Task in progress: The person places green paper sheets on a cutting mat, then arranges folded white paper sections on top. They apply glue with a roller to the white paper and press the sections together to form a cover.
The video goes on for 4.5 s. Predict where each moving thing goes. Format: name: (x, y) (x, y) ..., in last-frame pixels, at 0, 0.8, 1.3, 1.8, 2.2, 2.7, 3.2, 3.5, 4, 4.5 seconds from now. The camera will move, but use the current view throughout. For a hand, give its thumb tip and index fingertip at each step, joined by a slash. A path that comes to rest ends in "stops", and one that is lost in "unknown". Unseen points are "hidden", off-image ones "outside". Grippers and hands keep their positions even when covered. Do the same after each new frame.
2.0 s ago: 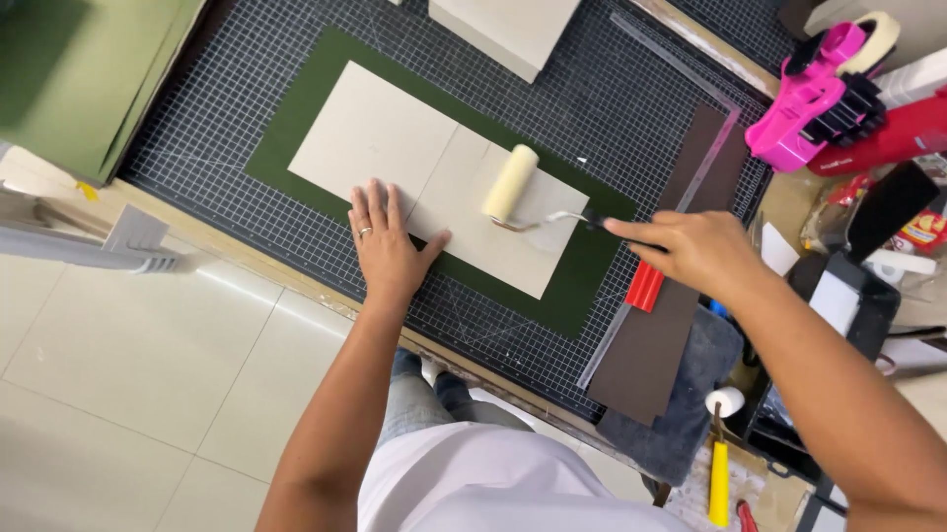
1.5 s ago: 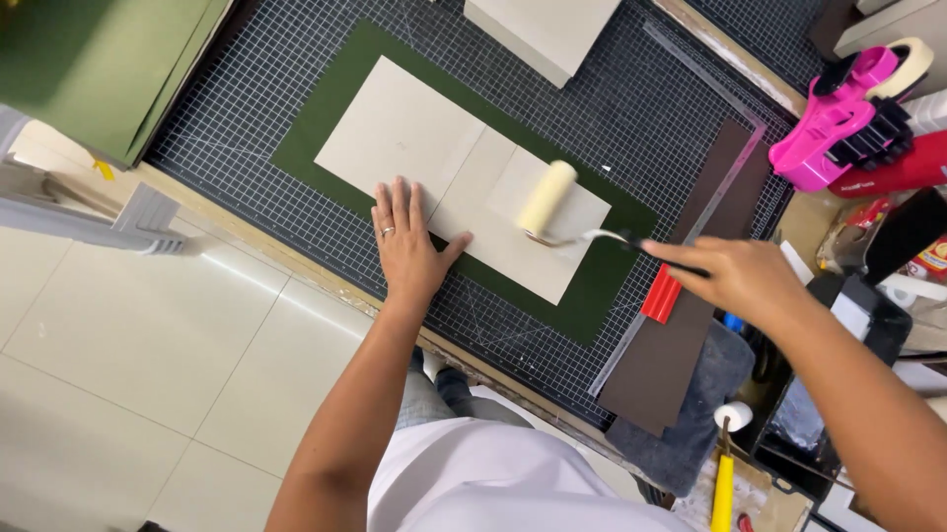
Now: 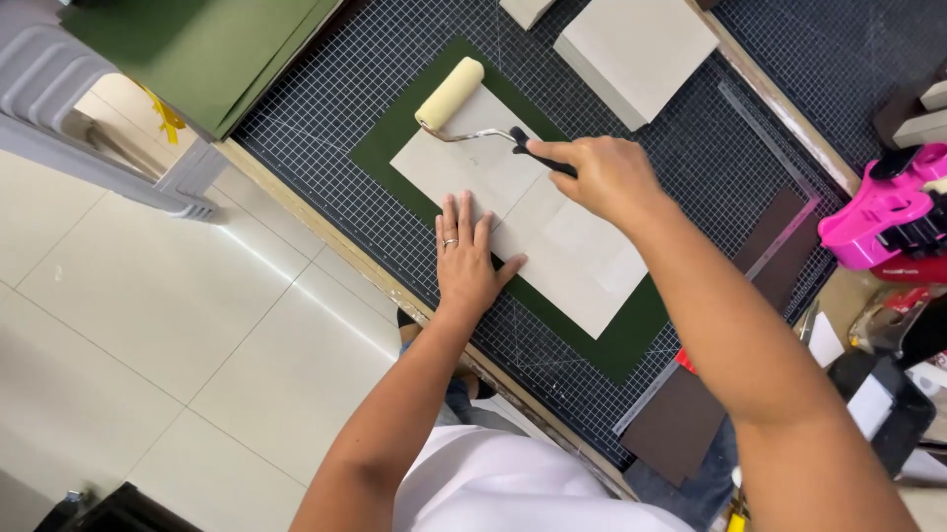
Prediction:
glue roller with cream sleeve and black handle: (478, 133) (627, 281) (639, 329) (551, 279) (614, 335) (622, 341) (592, 316) (523, 254) (496, 230) (449, 191)
left hand: (524, 261)/(489, 215) (524, 257)/(490, 216) (527, 258)/(490, 220) (471, 231)/(484, 216) (467, 235)/(486, 218) (461, 232)/(486, 215) (464, 232)/(487, 215) (433, 227)/(465, 177) (379, 183)/(394, 115) (358, 161)/(369, 86)
right hand: (560, 172)/(535, 147) (727, 337)/(699, 301) (760, 392)/(724, 350) (644, 325)/(616, 299) (713, 391)/(681, 362) (719, 402)/(687, 362) (683, 372)/(656, 336) (602, 303)/(577, 268) (581, 279)/(554, 244) (532, 235)/(505, 200)

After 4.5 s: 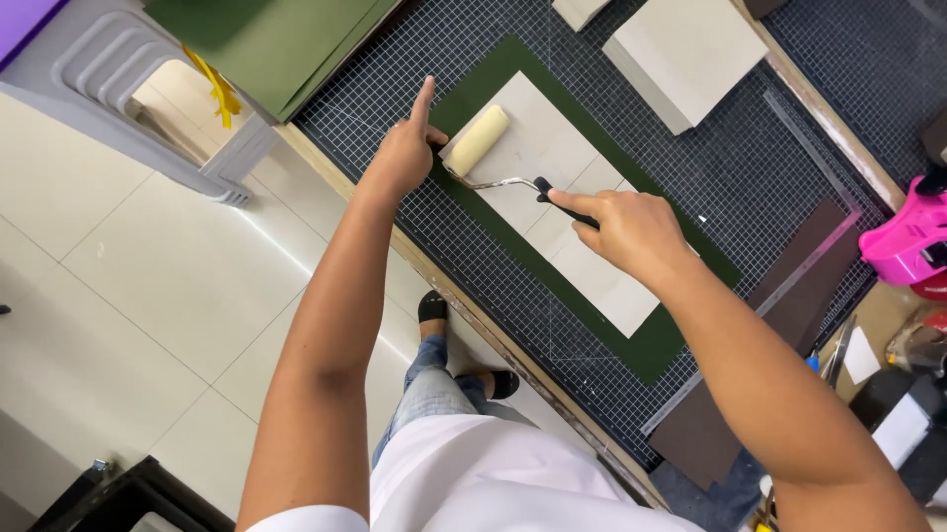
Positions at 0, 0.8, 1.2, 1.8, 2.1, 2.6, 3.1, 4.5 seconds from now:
glue roller with cream sleeve and black handle: (500, 182) (500, 180) (511, 190) (539, 219) (519, 196) (613, 299) (534, 160) (543, 141)
left hand: (413, 149)/(429, 78) (402, 135)/(423, 66) (403, 140)/(429, 77) (402, 147)/(434, 90) (404, 148)/(437, 90) (424, 151)/(451, 96) stops
right hand: (579, 228)/(554, 193) (582, 223)/(555, 193) (594, 236)/(566, 203) (616, 268)/(591, 235) (593, 248)/(568, 215) (705, 358)/(679, 315) (609, 207)/(586, 179) (616, 183)/(597, 155)

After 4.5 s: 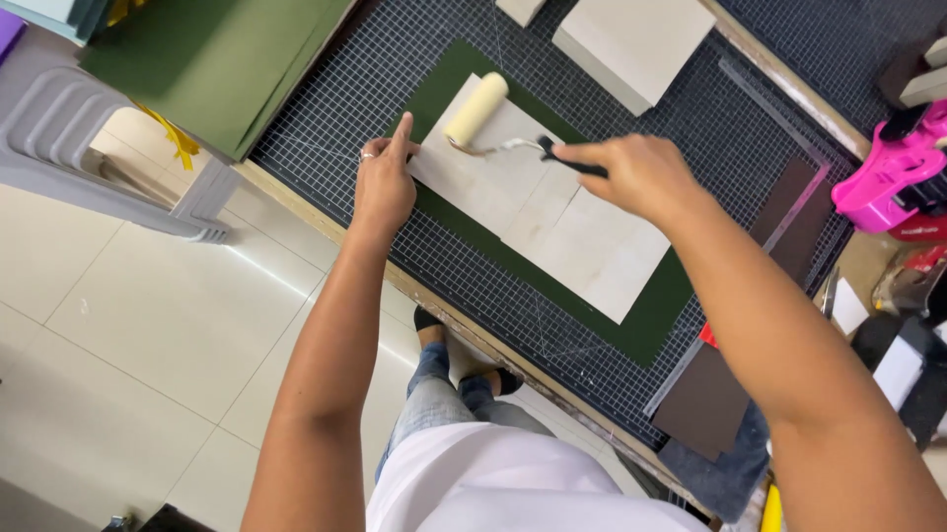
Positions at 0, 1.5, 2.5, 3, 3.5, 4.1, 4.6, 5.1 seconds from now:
glue roller with cream sleeve and black handle: (502, 145) (517, 253) (510, 233) (588, 233) (564, 303) (568, 301) (576, 289) (584, 305)
left hand: (388, 170)/(405, 116) (388, 187)/(413, 141) (377, 176)/(417, 135) (376, 176)/(415, 135) (374, 177)/(413, 136) (373, 177)/(413, 135) (374, 176)/(413, 136) (373, 168)/(415, 128)
right hand: (579, 178)/(557, 152) (500, 340)/(520, 306) (490, 317)/(512, 287) (572, 302)/(587, 276) (557, 404)/(576, 373) (560, 390)/(575, 361) (567, 374)/(581, 341) (585, 399)/(599, 366)

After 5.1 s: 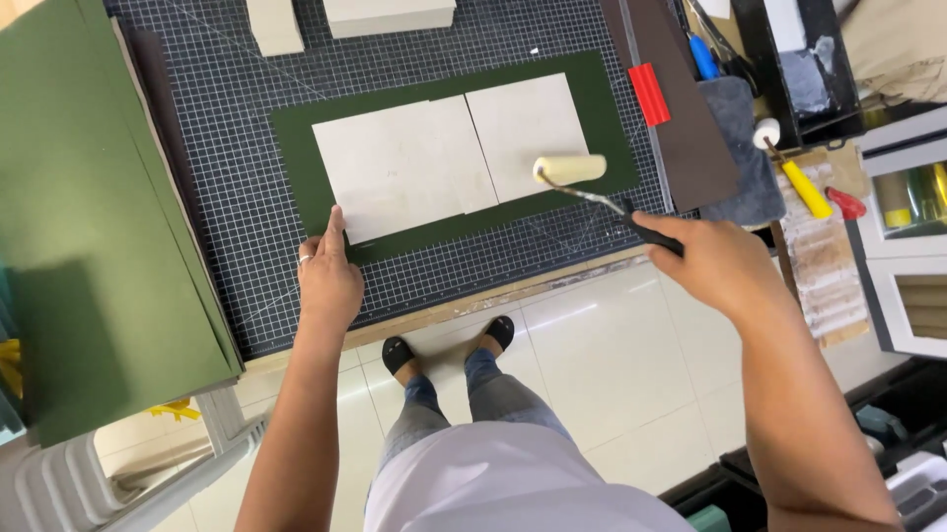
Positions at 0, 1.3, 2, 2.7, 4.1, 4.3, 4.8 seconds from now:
glue roller with cream sleeve and black handle: (583, 194) (586, 203) (587, 202) (561, 211) (398, 208) (416, 250) (393, 250)
right hand: (653, 248)/(635, 219) (642, 267)/(625, 234) (649, 272)/(635, 237) (629, 273)/(609, 236) (445, 278)/(434, 244) (471, 319)/(459, 282) (455, 324)/(445, 284)

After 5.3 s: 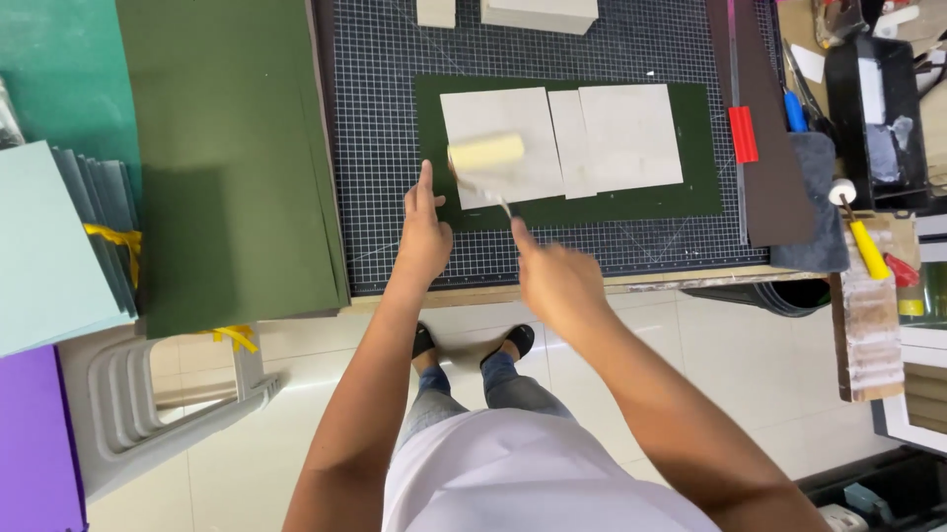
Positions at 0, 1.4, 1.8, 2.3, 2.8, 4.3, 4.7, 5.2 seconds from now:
glue roller with cream sleeve and black handle: (488, 189) (884, 179) stops
narrow white spine strip: (571, 145) (571, 145) (568, 144) (583, 151) (588, 132) stops
left hand: (437, 230)/(424, 163) (438, 187)/(433, 160) (432, 182)/(428, 152) (446, 175)/(444, 150) (447, 174)/(444, 151) (435, 173)/(445, 152) (433, 176)/(441, 157) (433, 176)/(440, 159)
right hand: (527, 262)/(519, 229) (812, 178)/(821, 163) (571, 108)/(554, 94) (596, 114)/(578, 104) (564, 151)/(552, 144) (559, 164)/(558, 155) stops

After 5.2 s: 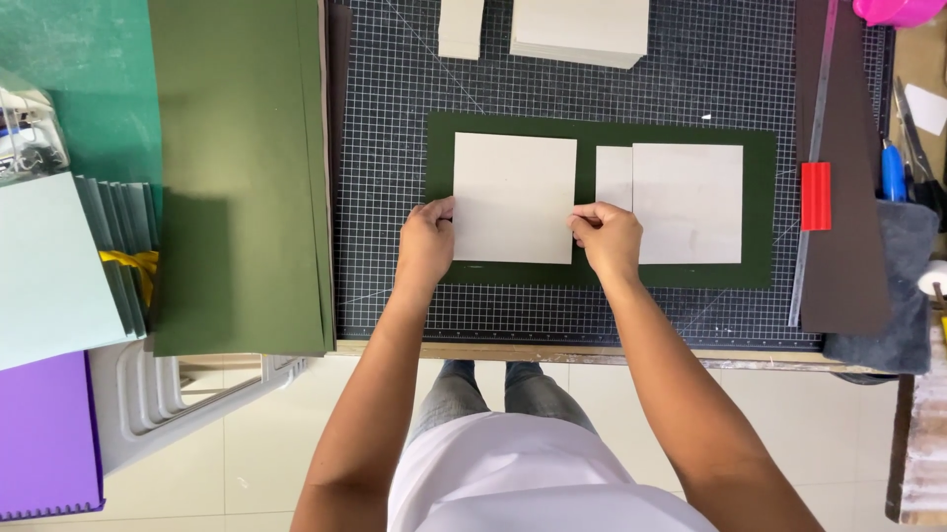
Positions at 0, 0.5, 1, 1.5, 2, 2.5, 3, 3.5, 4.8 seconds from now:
narrow white spine strip: (614, 195) (614, 195) (614, 195) (614, 195) (614, 195) (614, 195) (614, 195) (619, 219) (643, 206)
square white board panel: (687, 204) (687, 204) (687, 204) (687, 204) (687, 204) (687, 204) (687, 204) (693, 205) (742, 210)
left hand: (439, 226)/(450, 205) (439, 224)/(449, 206) (440, 223)/(449, 206) (443, 225)/(449, 207) (445, 227)/(449, 206) (446, 231)/(446, 204) (505, 224)/(517, 192) (639, 146)/(663, 115) (635, 245)/(565, 188)
right hand: (576, 224)/(572, 213) (576, 224)/(572, 213) (574, 223)/(572, 212) (576, 221)/(572, 212) (573, 222)/(569, 216) (570, 224)/(567, 217) (659, 256)/(669, 240) (677, 281)/(684, 274) (654, 232)/(657, 208)

